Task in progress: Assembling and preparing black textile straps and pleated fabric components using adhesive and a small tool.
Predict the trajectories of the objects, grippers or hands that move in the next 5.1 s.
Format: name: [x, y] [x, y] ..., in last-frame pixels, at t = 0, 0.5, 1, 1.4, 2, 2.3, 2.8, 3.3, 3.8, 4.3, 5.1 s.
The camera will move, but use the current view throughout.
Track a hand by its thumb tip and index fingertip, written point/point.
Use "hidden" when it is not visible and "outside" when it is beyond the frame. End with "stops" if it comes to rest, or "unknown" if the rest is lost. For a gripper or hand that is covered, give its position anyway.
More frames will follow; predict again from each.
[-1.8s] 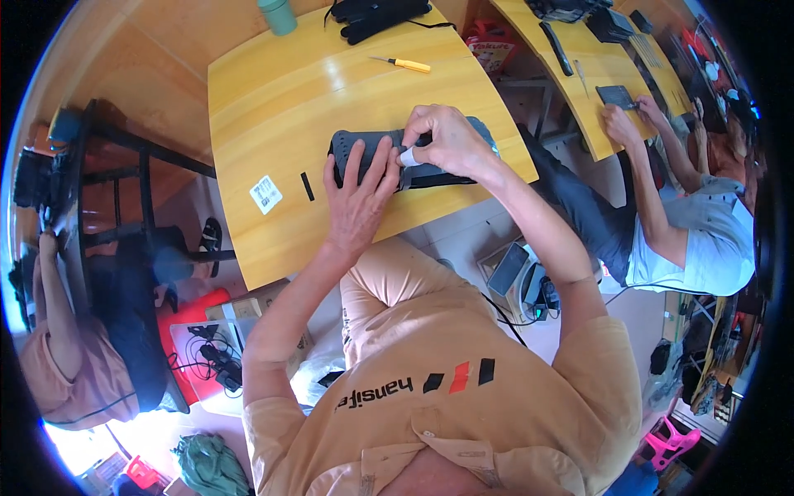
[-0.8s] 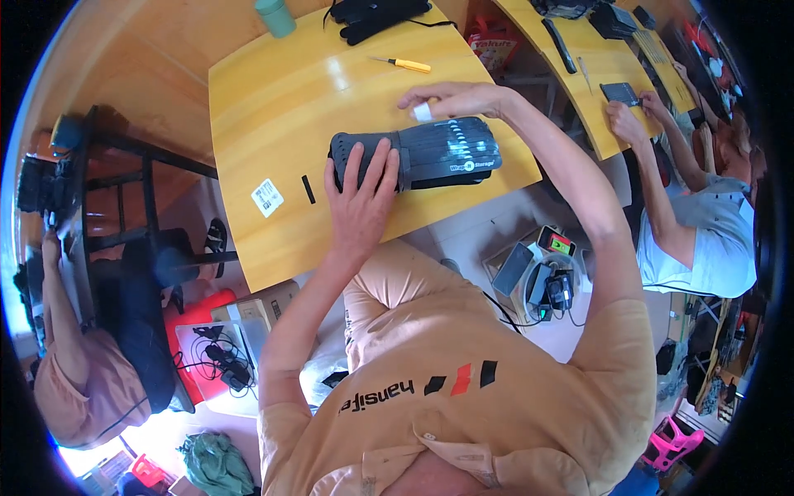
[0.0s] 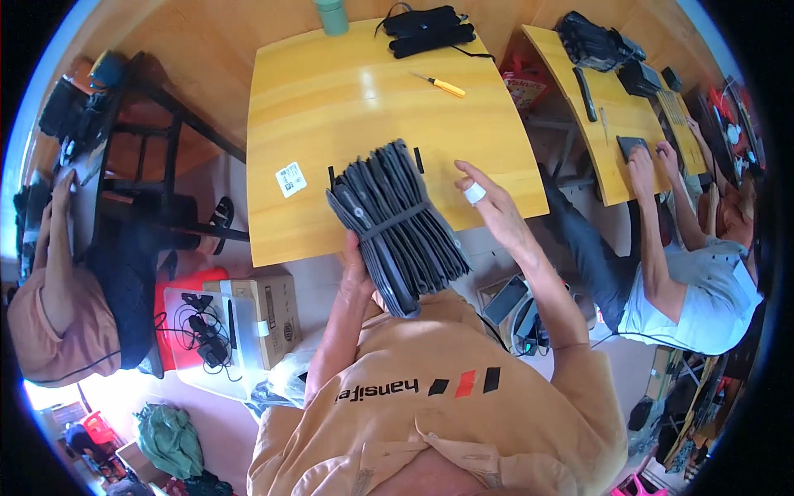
banded stack of gray fabric pieces: [397, 226] [415, 226] [419, 223] [425, 223] [382, 161] [304, 63] [325, 96] [328, 99] [314, 25] [323, 75] [299, 76]
left hand: [344, 230]/[382, 215] [343, 208]/[379, 197] [423, 254]/[388, 214] [421, 260]/[397, 209] [371, 184]/[343, 158] [270, 70]/[274, 68] [251, 102]/[276, 106] [278, 85]/[297, 79] [303, 55]/[263, 17] [321, 114]/[285, 75] [311, 112]/[284, 87]
right hand: [462, 185]/[458, 162] [437, 190]/[432, 169] [443, 191]/[439, 178] [448, 217]/[451, 180] [383, 139]/[393, 116] [297, 37]/[304, 44] [356, 44]/[362, 64] [339, 59]/[343, 64] [332, 40]/outside [344, 122]/[336, 73] [329, 118]/[320, 69]

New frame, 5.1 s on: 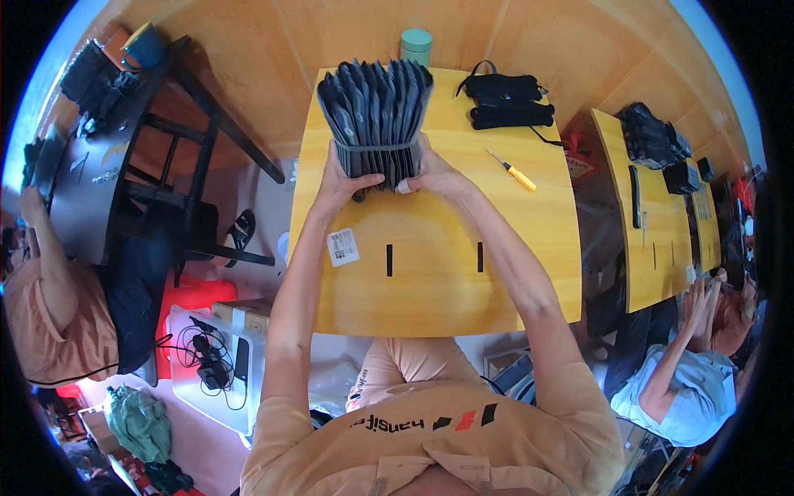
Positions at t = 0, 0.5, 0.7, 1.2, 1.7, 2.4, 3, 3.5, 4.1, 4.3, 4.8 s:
banded stack of gray fabric pieces: [376, 124] [348, 124] [351, 121] [348, 86] [341, 76] [341, 58] stops
left hand: [384, 176]/[356, 133] [357, 141]/[355, 148] [363, 141]/[335, 148] [355, 101]/[324, 72] [365, 90]/[351, 44] [361, 67]/[345, 28] [353, 86]/[348, 47] [342, 79]/[352, 39] [336, 84]/[348, 45] [334, 82]/[347, 43] [339, 113]/[344, 72]
right hand: [402, 186]/[400, 122] [386, 91]/[382, 102] [383, 103]/[388, 96] [412, 68]/[399, 88] [401, 121]/[405, 111] [386, 135]/[395, 118] stops

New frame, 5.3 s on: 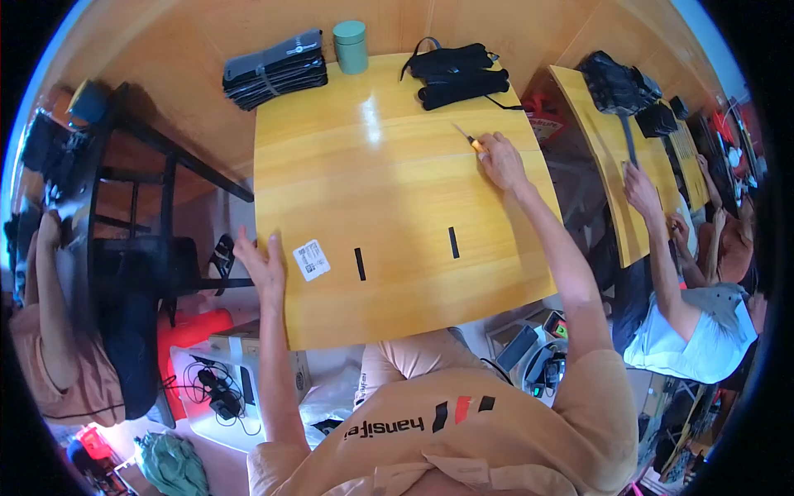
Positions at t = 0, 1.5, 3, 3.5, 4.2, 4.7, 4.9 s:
yellow-handled tool: [474, 143] [395, 214] stops
bundle of black straps: [463, 89] [488, 125] [476, 272] [490, 265] [447, 345] [384, 339] [401, 323]
large bundle of black straps with loose tie: [449, 62] [501, 109] [531, 257] [550, 265] [549, 257] [543, 282] [555, 288]
thin black tie loop: hidden hidden [468, 342] [479, 335] [477, 414] [410, 401] [416, 389]
left hand: [272, 236]/[241, 223] [287, 226]/[254, 217] [494, 277]/[488, 276] [507, 268]/[502, 266] [438, 347]/[455, 347] [371, 336]/[387, 318] [399, 318]/[407, 308]
right hand: [481, 155]/[480, 143] [524, 156]/[520, 132] [546, 259]/[534, 248] [499, 253]/[498, 224] [498, 217]/[500, 211] [501, 256]/[505, 215] [490, 294]/[487, 266]

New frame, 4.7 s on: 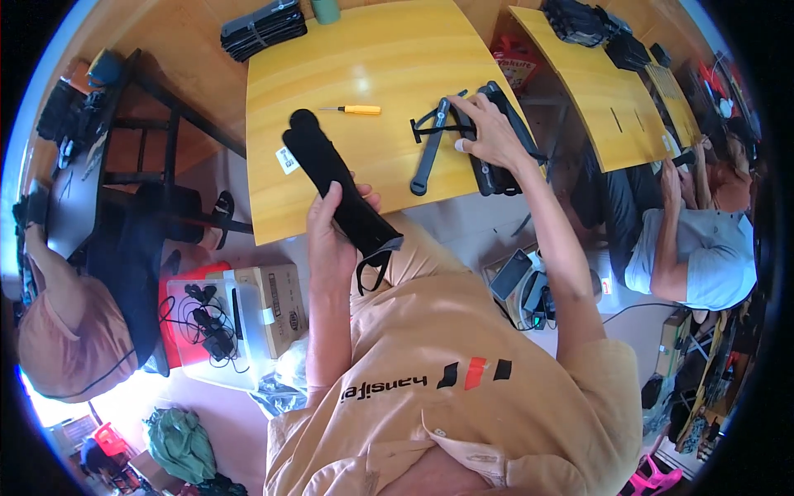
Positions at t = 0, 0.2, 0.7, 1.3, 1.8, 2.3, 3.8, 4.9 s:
bundle of black straps: [341, 186] [361, 181] [434, 142] [390, 131] [357, 133] [346, 133] [304, 196] [401, 148]
thin black tie loop: [376, 267] [384, 262] [455, 230] [443, 194] [428, 187] [429, 166] hidden [469, 202]
left hand: [328, 182]/[347, 174] [359, 176]/[369, 175] [401, 161]/[402, 156] [392, 110]/[396, 112] [335, 111]/[352, 112] [327, 110]/[346, 109] [282, 170]/[301, 167] [414, 151]/[399, 132]
right hand: [464, 141]/[459, 101] [452, 165]/[447, 142] [440, 199]/[434, 169] [470, 169]/[473, 159] [445, 179]/[442, 177] [428, 186]/[437, 186] [465, 239]/[452, 229] [460, 104]/[457, 101]

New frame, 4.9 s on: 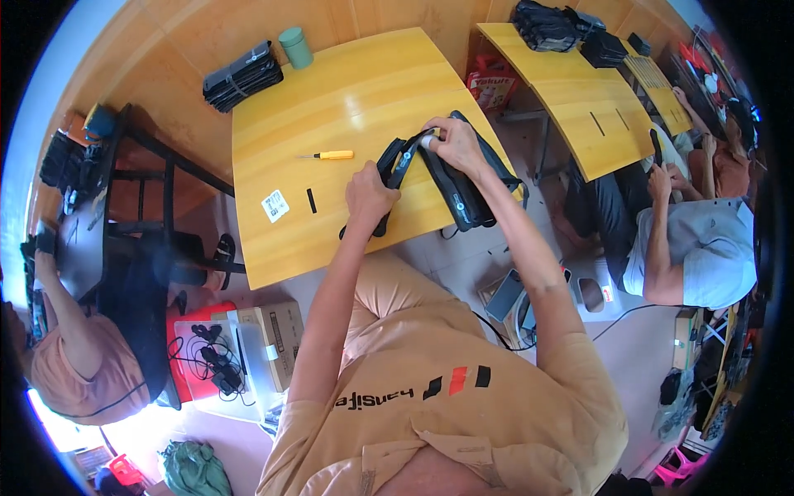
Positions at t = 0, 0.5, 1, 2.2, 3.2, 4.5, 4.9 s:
bundle of black straps: [376, 188] [365, 220] [336, 237] [385, 196] [448, 182] [461, 139] [444, 130]
large bundle of black straps with loose tie: [469, 176] [474, 179] [455, 182] [455, 182] [413, 211] [270, 251] [299, 261]
left hand: [389, 190]/[372, 172] [388, 229]/[377, 210] [351, 246]/[346, 228] [393, 197]/[386, 177] [433, 210]/[433, 191] [251, 257]/[265, 228] [290, 272]/[302, 242]
right hand: [427, 139]/[425, 135] [437, 117]/[440, 125] [436, 120]/[434, 114] [397, 248]/[405, 160] [469, 213]/[449, 154] [470, 163]/[482, 110] [460, 144]/[463, 111]

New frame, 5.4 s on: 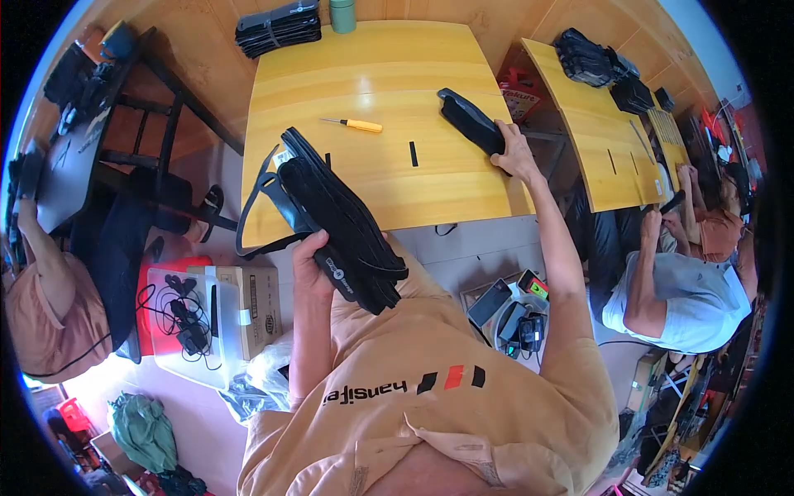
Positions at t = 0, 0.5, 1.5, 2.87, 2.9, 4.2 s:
large bundle of black straps with loose tie: [335, 223] [359, 215] [360, 215] [200, 284] [200, 285] [348, 245]
small bundle of black straps: hidden hidden [412, 198] [564, 186] [565, 188] [463, 159]
left hand: [322, 235]/[338, 207] [371, 224]/[375, 206] [393, 214]/[382, 195] [203, 279]/[203, 259] [202, 282]/[200, 263] [359, 249]/[366, 217]
right hand: [491, 157]/[497, 117] [398, 217]/[389, 167] [397, 225]/[396, 191] [594, 166]/[575, 130] [593, 166]/[573, 128] [390, 192]/[379, 183]

